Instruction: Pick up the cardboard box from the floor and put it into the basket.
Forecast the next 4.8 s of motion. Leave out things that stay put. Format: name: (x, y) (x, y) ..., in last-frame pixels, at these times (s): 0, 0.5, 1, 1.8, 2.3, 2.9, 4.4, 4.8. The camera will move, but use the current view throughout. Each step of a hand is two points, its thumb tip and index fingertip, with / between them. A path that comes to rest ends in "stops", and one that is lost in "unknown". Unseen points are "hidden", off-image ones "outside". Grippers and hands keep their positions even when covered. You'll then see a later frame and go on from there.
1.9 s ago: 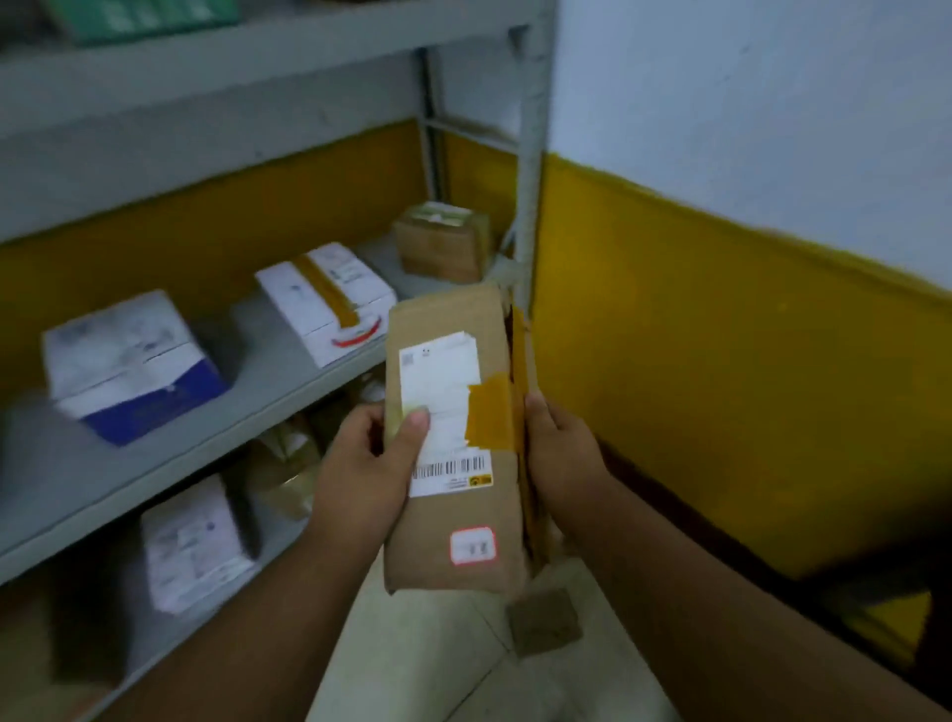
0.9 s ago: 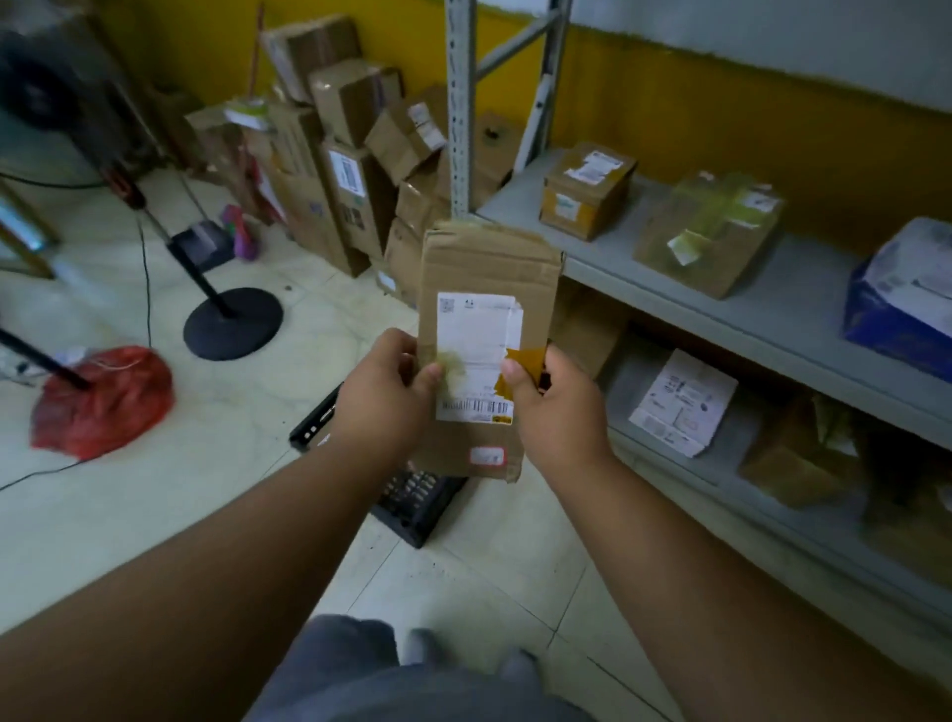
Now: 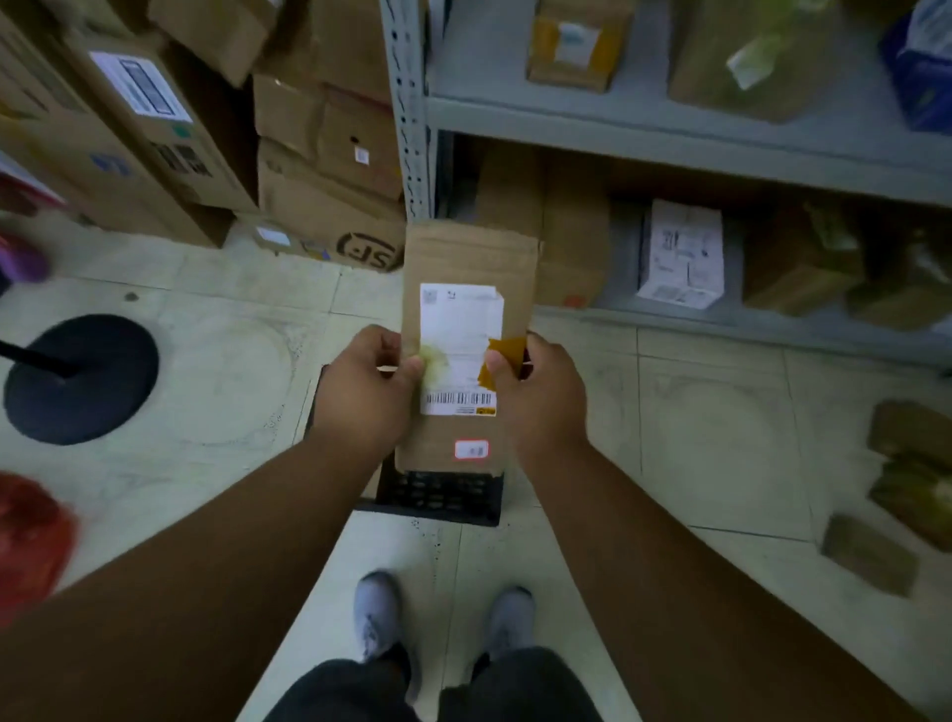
cardboard box with orange tape: (464, 350) (455, 434) (458, 443) (468, 448) (467, 460) stops
left hand: (413, 353)/(409, 359) (433, 431)/(433, 434) (438, 452)/(435, 449) (447, 455)/(444, 450) (446, 444)/(451, 426) (786, 467)/(868, 422) outside outside
right hand: (493, 352)/(504, 363) (458, 456)/(469, 421) (450, 481)/(465, 452) (452, 482)/(458, 469) (463, 447)/(463, 427) (826, 488)/(916, 423) outside outside

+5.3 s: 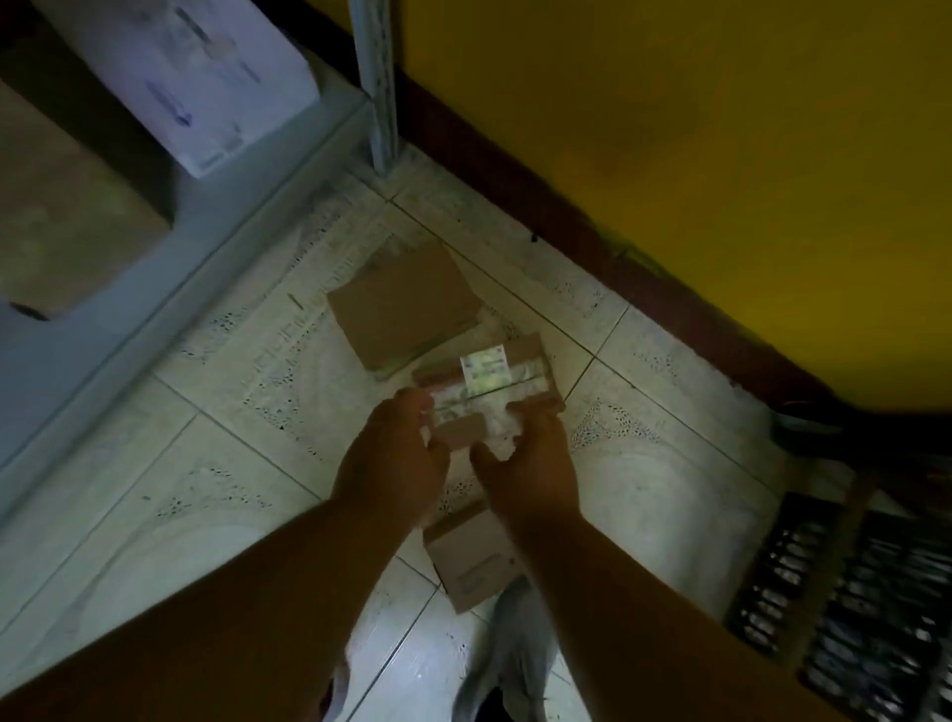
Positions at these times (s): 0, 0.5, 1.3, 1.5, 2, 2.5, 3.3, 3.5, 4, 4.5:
left hand: (442, 432)/(431, 395) (479, 375)/(454, 336) unknown
right hand: (470, 445)/(502, 409) (494, 398)/(508, 409) unknown

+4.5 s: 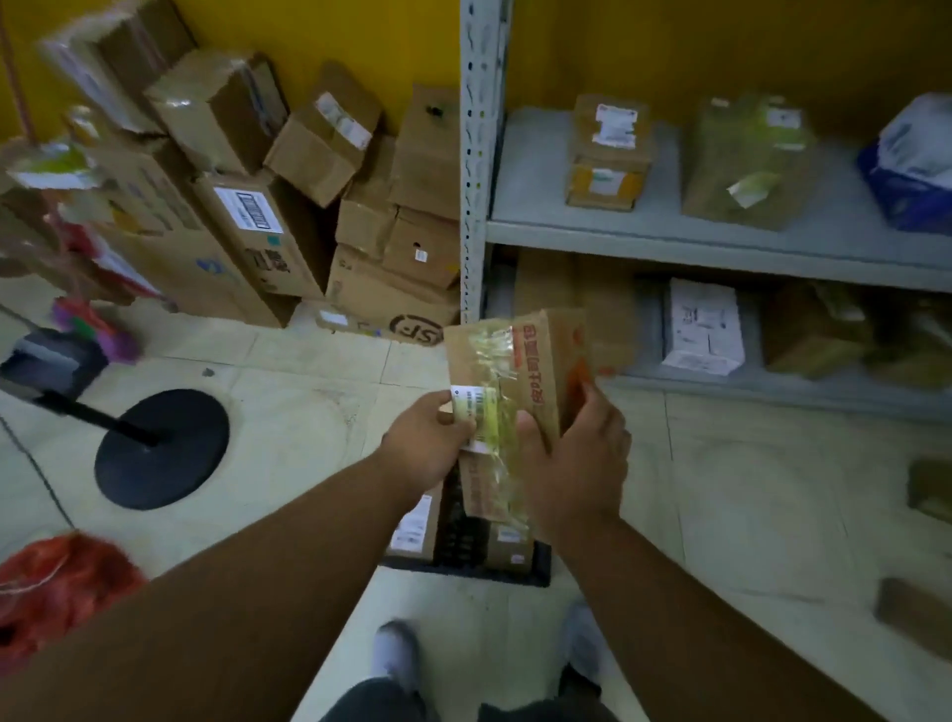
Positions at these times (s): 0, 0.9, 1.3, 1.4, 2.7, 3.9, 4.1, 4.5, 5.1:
clear-taped cardboard box with red lettering: (516, 409) (480, 512) (465, 505) stops
left hand: (471, 422)/(472, 401) (456, 514)/(467, 511) (444, 515)/(442, 494) (444, 515)/(443, 496) (464, 536)/(459, 515) (461, 538)/(466, 521) (460, 530)/(464, 518) (458, 534)/(460, 517) (465, 542)/(462, 523)
right hand: (522, 411)/(586, 380) (489, 504)/(519, 497) (489, 499)/(491, 497) (488, 501)/(490, 499) (463, 530)/(470, 497) (473, 532)/(480, 499) (468, 530)/(481, 499) (488, 535)/(492, 503) (473, 535)/(474, 509)

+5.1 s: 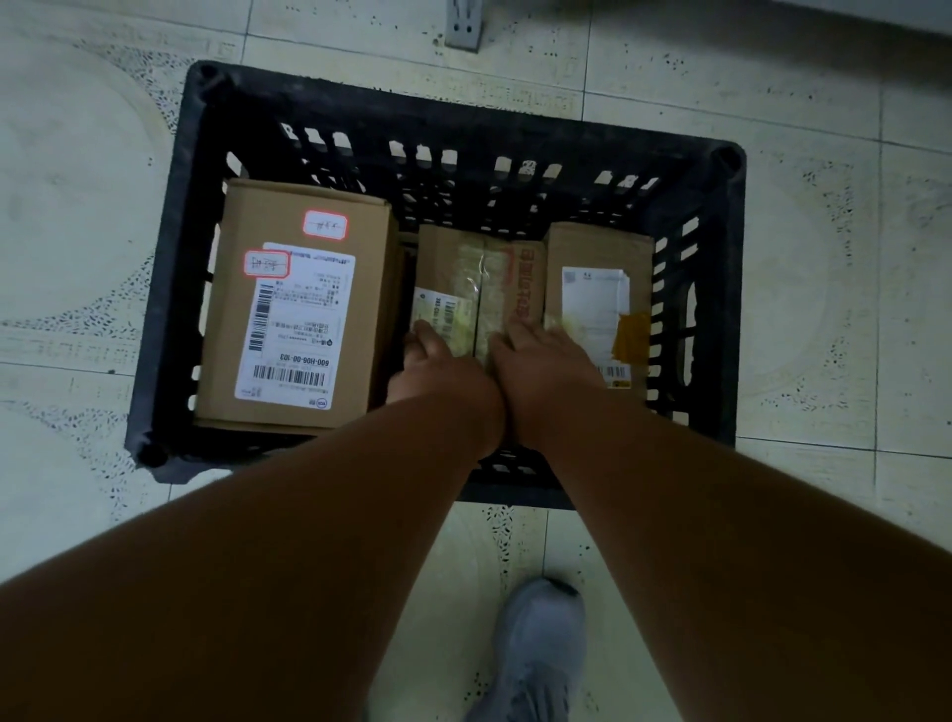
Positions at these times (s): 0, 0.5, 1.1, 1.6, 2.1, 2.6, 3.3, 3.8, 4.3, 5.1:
clear-taped cardboard box with red lettering: (479, 316) (522, 348) stops

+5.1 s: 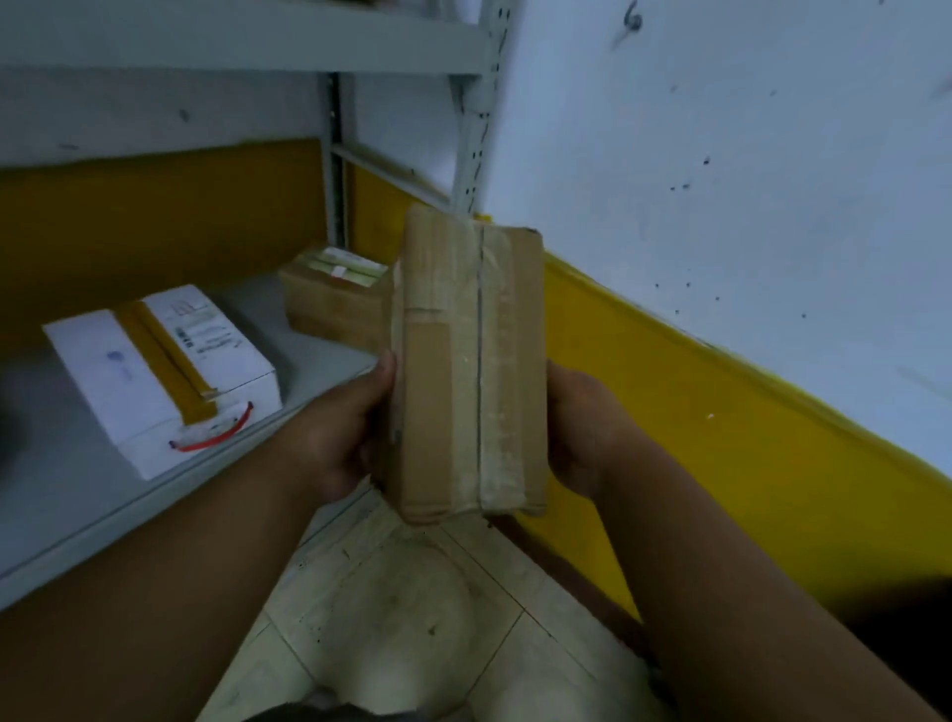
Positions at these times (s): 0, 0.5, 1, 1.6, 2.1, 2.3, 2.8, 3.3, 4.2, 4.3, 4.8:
cardboard box with blue and white label: (467, 366) outside hidden hidden hidden hidden hidden hidden hidden hidden hidden
left hand: (394, 354)/(429, 373) outside unknown
right hand: (529, 343)/(491, 369) (324, 604)/(275, 581) unknown

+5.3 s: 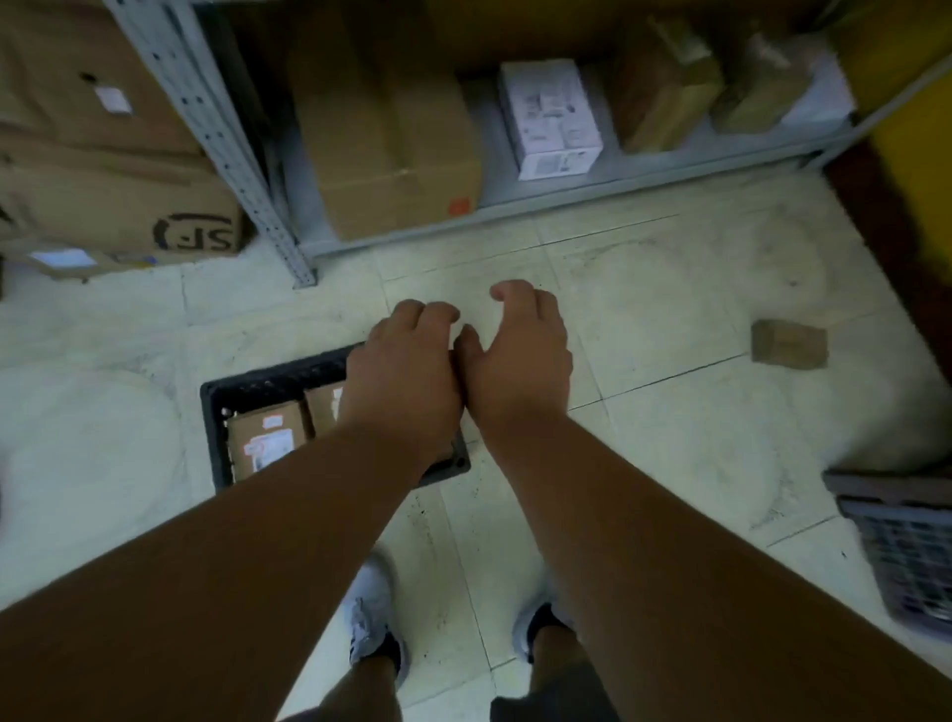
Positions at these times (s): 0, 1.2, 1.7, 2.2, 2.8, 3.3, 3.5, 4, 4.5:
small cardboard mailer box with white label: (788, 344) (788, 344) (788, 344) (779, 344) outside outside outside outside outside
left hand: (453, 339)/(456, 306) outside (881, 294)/(877, 287) (796, 323)/(774, 315) outside outside outside unknown
right hand: (468, 324)/(490, 284) outside (882, 305)/(894, 310) (818, 332)/(805, 343) outside outside outside unknown

